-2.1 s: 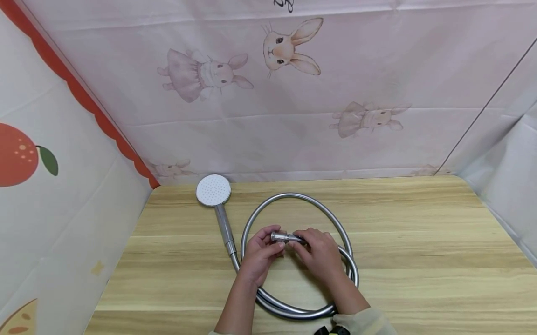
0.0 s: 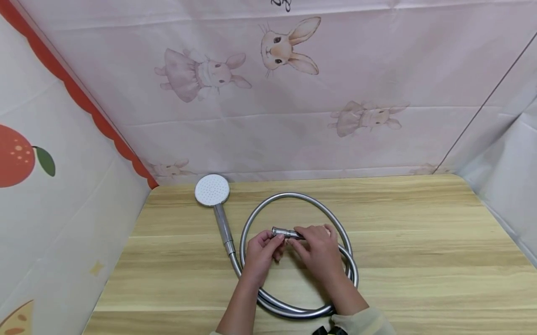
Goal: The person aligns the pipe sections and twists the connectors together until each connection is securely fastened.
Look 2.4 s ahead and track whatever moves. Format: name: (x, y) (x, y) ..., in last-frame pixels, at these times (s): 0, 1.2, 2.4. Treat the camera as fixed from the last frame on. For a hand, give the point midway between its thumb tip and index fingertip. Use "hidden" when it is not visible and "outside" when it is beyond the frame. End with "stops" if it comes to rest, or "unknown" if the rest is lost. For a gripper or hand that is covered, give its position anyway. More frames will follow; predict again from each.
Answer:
silver metal shower hose: (290, 234) (289, 236) (350, 214)
right hand: (288, 235) (287, 243) (347, 218)

